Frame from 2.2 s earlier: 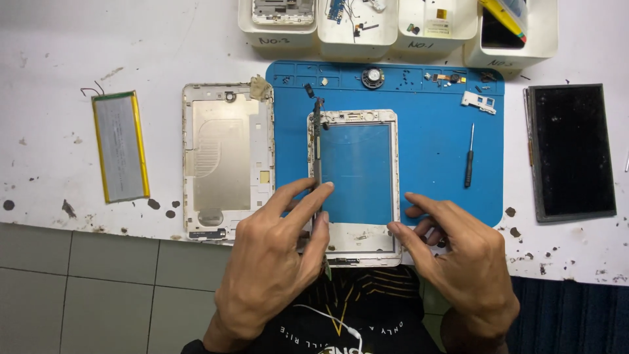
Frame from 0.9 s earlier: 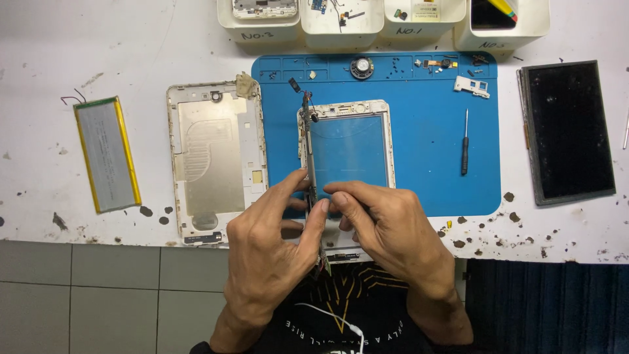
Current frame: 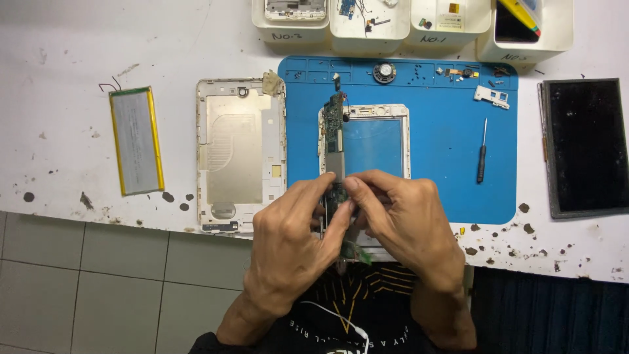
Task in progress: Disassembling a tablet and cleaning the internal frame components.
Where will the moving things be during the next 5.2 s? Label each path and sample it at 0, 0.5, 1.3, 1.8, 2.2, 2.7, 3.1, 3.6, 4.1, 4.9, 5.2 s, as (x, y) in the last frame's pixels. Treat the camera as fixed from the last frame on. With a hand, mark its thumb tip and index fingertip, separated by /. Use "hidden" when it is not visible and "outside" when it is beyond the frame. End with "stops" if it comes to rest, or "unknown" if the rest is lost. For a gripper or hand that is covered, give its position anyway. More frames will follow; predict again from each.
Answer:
green circuit board: (335, 169) (346, 172) (317, 181) (325, 177) (324, 177) (318, 178) (300, 183) (245, 170) (224, 167) stops
white tablet front frame with glass: (368, 167) (368, 167) (367, 183) (368, 182) (366, 181) (364, 180) (359, 188) (356, 188) outside (601, 149) (612, 151)
left hand: (349, 204)/(333, 177) (296, 221)/(279, 185) (311, 213)/(295, 178) (320, 209)/(305, 172) (319, 209)/(303, 172) (314, 210)/(297, 175) (297, 217)/(275, 180) (252, 203)/(219, 172) (235, 195)/(197, 168) stops
right hand: (348, 186)/(342, 187) (355, 191)/(351, 192) (405, 182)/(417, 174) (362, 218)/(427, 164) (367, 226)/(429, 151) (353, 239)/(422, 172) (379, 247)/(440, 180) (364, 261)/(411, 206) outside (568, 234)/(599, 192) (552, 223)/outside

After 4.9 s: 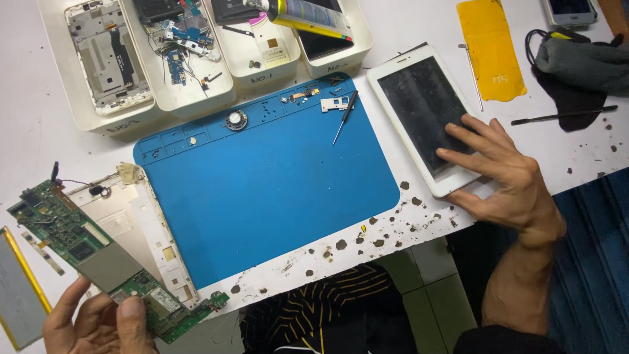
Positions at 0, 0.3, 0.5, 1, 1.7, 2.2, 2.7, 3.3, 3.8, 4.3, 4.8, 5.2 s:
green circuit board: (110, 267) (107, 269) (104, 270) (108, 268) (108, 267) (107, 268) (111, 266) (110, 265) (116, 260) (196, 255) (219, 245) (225, 244)
white tablet front frame with glass: (429, 118) (432, 119) (431, 115) (428, 102) (427, 104) (515, 35) (474, 68) (441, 78) (434, 85) stops
LCD panel: (426, 113) (426, 113) (426, 113) (425, 103) (424, 104) (474, 77) (460, 77) (442, 85) (437, 87) (437, 87) (473, 69) (535, 52)
left hand: (132, 292)/(80, 284) (130, 291)/(76, 285) (126, 291)/(72, 288) (129, 292)/(78, 286) (130, 292)/(78, 286) (130, 292)/(78, 285) (131, 291)/(81, 281) (132, 291)/(79, 280) (140, 289)/(86, 275) (203, 282)/(168, 255) (221, 276)/(202, 250) (238, 277)/(215, 247)
right hand: (444, 194)/(442, 153) (420, 194)/(472, 110) (414, 176)/(503, 88) (416, 154)/(444, 104) (418, 162)/(436, 111) (538, 79)/(532, 35) (513, 87)/(504, 49) (427, 139)/(473, 116) (416, 129)/(472, 77) (415, 121)/(475, 36) (495, 71)/(497, 33) (557, 39)/(560, 23)

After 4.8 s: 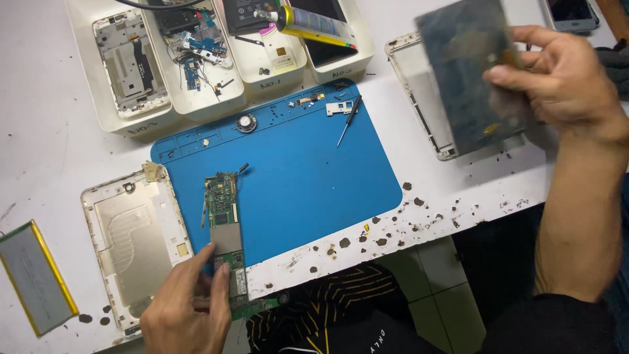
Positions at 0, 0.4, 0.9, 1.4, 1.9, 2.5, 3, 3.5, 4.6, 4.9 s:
white tablet front frame with glass: (429, 96) (429, 96) (429, 96) (429, 96) (439, 90) (448, 76) (365, 109) (306, 121) (124, 299) (134, 288)
LCD panel: (474, 74) (537, 57) (540, 59) (557, 58) (604, 51) outside (502, 89) (471, 92) (451, 119) (435, 124)
tablet back cover with metal plate: (137, 248) (137, 248) (137, 248) (137, 248) (137, 248) (137, 248) (137, 248) (143, 256) (141, 263) (141, 263)
left hand: (228, 269)/(211, 243) (244, 270)/(223, 242) (311, 171)/(301, 158) (329, 134)/(328, 137) (431, 97)/(424, 34) (441, 56)/(461, 2) (359, 80)/(359, 58) (275, 148)/(273, 117) (78, 309)/(29, 266) (80, 299)/(35, 256)
right hand: (493, 75)/(495, 39) (553, 44)/(556, 29) (549, 31)/(563, 57) (565, 27)/(568, 38) (618, 24)/(595, 48) outside/(620, 38) (525, 72)/(542, 17) (487, 70)/(499, 47) (448, 101)/(476, 79) (304, 200)/(289, 165)

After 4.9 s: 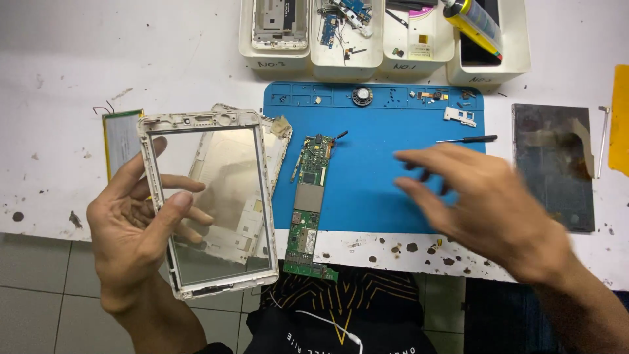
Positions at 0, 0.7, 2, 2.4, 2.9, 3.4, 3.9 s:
green circuit board: (309, 199) (304, 201) (214, 158) (192, 128) stops
white tablet front frame with glass: (211, 204) (189, 220) (152, 261) (183, 247) (317, 207) (359, 197) (362, 181)
tablet back cover with metal plate: (232, 184) (232, 184) (199, 166) (181, 139) stops
left hand: (187, 193)/(162, 139) (157, 217)/(129, 166) (112, 253)/(89, 211) (151, 235)/(130, 192) (302, 195)/(275, 127) (351, 182)/(331, 137) (328, 176)/(322, 171)
right hand: (407, 187)/(406, 148) (308, 187)/(322, 142) (226, 205)/(229, 146) (266, 168)/(254, 143) (410, 236)/(426, 181) (383, 274)/(395, 235) (404, 252)/(414, 224)

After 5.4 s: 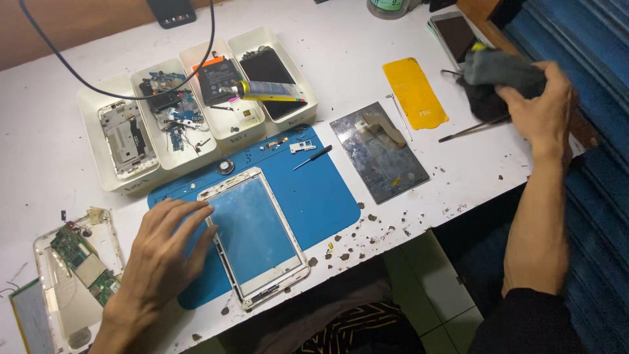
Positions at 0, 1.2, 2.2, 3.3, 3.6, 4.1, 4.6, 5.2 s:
gray and black cloth: (499, 81) (310, 208) (333, 206) stops
thin metal strip: (401, 115) (401, 115) (398, 113) (224, 218) (179, 226) (176, 240) stops
yellow plastic sheet: (415, 93) (415, 93) (415, 93) (415, 93) (415, 93) (410, 91) (402, 82) (372, 114)
left hand: (217, 233)/(213, 210) (201, 226)/(196, 206) (199, 223)/(193, 205) (215, 201)/(217, 216) (183, 216)/(188, 228) (181, 227)/(168, 250) (175, 226)/(162, 236) (171, 225)/(163, 228)
right hand: (501, 91)/(526, 73) (324, 226)/(303, 197) (395, 114)/(408, 110) (220, 215)/(235, 223) (329, 130)/(329, 115) (398, 107)/(434, 70) (399, 101)/(412, 73) (374, 118)/(362, 109)

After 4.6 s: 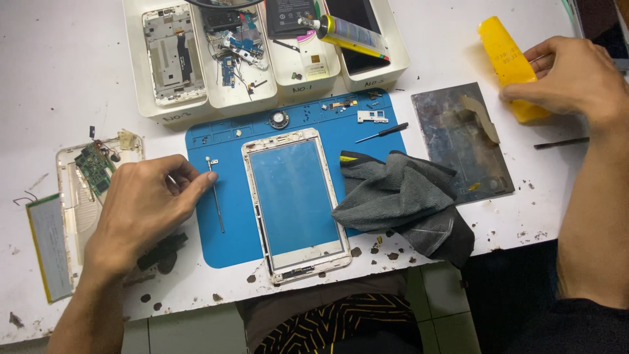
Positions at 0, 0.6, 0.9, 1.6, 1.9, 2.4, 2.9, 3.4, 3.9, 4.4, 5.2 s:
gray and black cloth: (403, 202) (403, 202) (403, 202) (362, 230) (298, 246) (288, 240) (296, 233) (285, 188) (281, 193) (277, 198) (274, 206)
yellow plastic sheet: (513, 69) (467, 101) (447, 98) stops
left hand: (215, 179)/(198, 185) (210, 177)/(201, 177) (212, 173)/(211, 158) (263, 220)/(255, 159) (266, 231)/(255, 159) (264, 232)/(252, 153) (261, 240)/(252, 153) (262, 243)/(253, 153) (262, 244)/(251, 147) (262, 245)/(239, 138) (264, 242)/(231, 135)
right hand: (501, 93)/(528, 60) (467, 107)/(457, 92) (523, 104)/(500, 65) (381, 235)/(355, 191) (295, 302)/(271, 222) (286, 271)/(258, 224) (297, 264)/(263, 219) (279, 230)/(258, 183) (274, 226)/(254, 185) (267, 225)/(240, 187) (280, 229)/(243, 188)

